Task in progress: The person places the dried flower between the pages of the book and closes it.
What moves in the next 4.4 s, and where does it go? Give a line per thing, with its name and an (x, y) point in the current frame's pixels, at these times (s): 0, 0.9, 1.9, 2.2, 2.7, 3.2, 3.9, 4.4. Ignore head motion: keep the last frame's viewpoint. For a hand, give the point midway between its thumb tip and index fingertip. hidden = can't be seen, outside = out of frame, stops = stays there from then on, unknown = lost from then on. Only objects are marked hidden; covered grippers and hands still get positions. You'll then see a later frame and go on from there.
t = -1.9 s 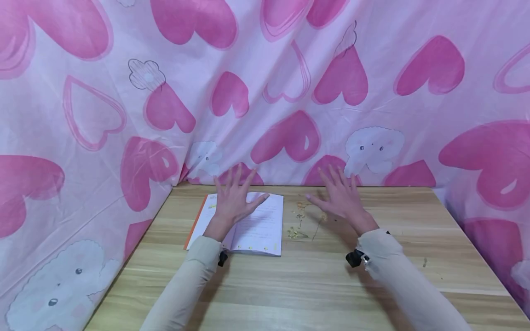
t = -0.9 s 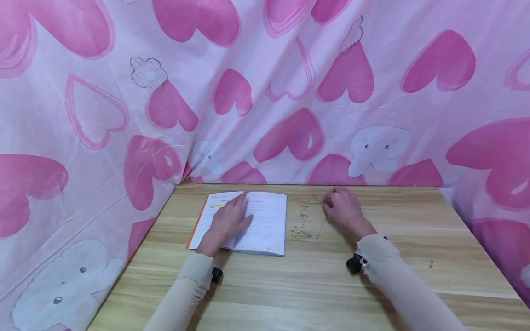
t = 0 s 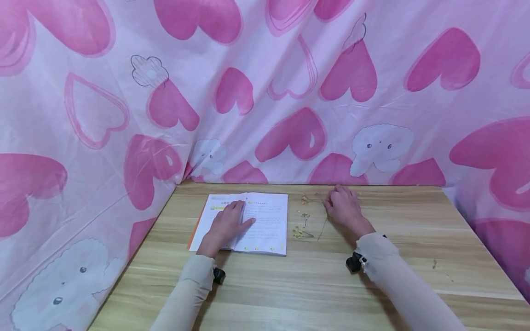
orange dried flower sprig: (307, 200) (275, 205) (259, 213) stops
left hand: (249, 212) (252, 216) (253, 217) (253, 216) (253, 216) (276, 238) (286, 233) (285, 226)
right hand: (329, 205) (296, 211) (278, 218) (283, 206) (283, 205) (283, 205) (283, 206) (287, 201)

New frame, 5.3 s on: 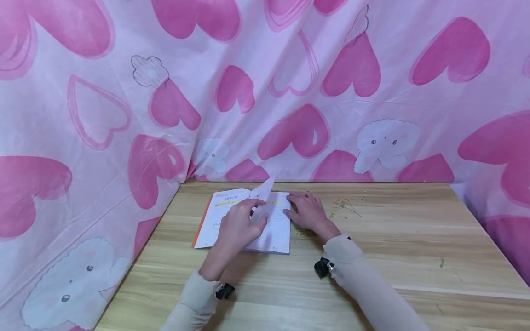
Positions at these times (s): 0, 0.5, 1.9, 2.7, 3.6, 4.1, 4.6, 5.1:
left hand: (266, 210) (238, 201) (210, 218) (239, 208) (248, 212) stops
right hand: (286, 205) (286, 204) (286, 204) (286, 204) (316, 199) (346, 204) (360, 215) (362, 216)

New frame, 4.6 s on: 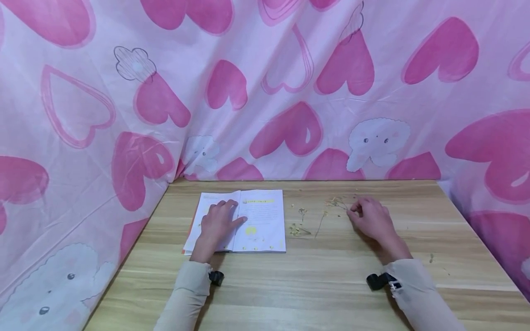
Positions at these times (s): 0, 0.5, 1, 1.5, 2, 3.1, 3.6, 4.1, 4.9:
pale peach dried flower sprig: (336, 202) (335, 202) (315, 198) (297, 201) (276, 203) (257, 209) stops
left hand: (241, 212) (241, 213) (241, 213) (241, 213) (241, 212) (245, 216) (244, 216) (245, 216) (249, 219)
right hand: (353, 213) (355, 214) (338, 209) (313, 209) (295, 212) (274, 215) (276, 212) (277, 202) (277, 202)

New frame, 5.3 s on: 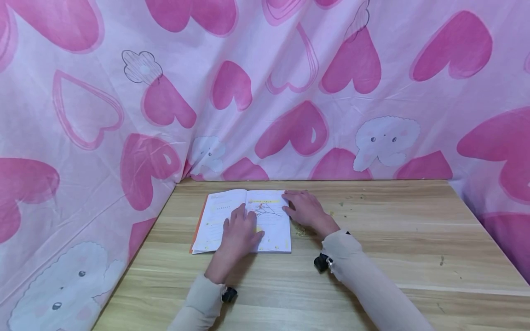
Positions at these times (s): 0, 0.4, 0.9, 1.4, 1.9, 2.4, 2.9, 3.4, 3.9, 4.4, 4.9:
left hand: (259, 228) (285, 241) (289, 239) (289, 232) (287, 222) (280, 217) (258, 212) (240, 199) (219, 200) (211, 209) (217, 217)

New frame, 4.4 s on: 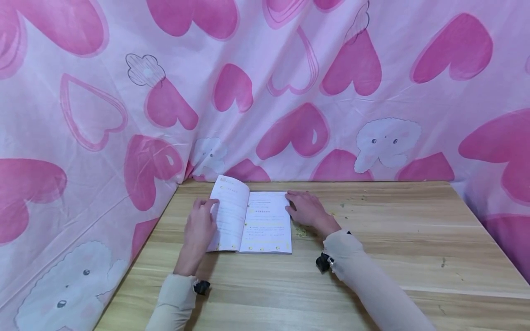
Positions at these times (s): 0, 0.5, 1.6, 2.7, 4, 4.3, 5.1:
small yellow dried flower sprig: hidden hidden hidden (311, 218) (305, 215) (294, 215) (265, 213)
left hand: (213, 209) (219, 218) (246, 216) stops
right hand: (286, 202) (286, 201) (288, 202) (321, 225) (320, 219) (307, 215) (275, 217)

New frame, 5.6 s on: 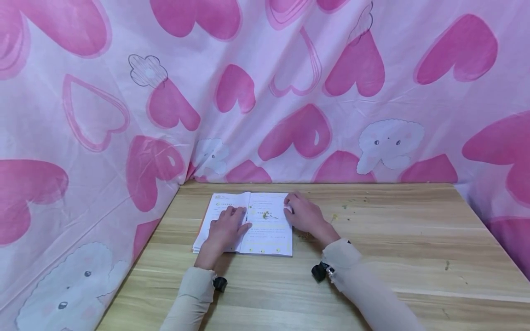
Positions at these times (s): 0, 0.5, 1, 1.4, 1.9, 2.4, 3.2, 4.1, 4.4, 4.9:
left hand: (248, 218) (248, 217) (248, 218) (249, 218) (280, 240) (289, 245) (287, 232) (249, 213) (231, 208) (220, 213)

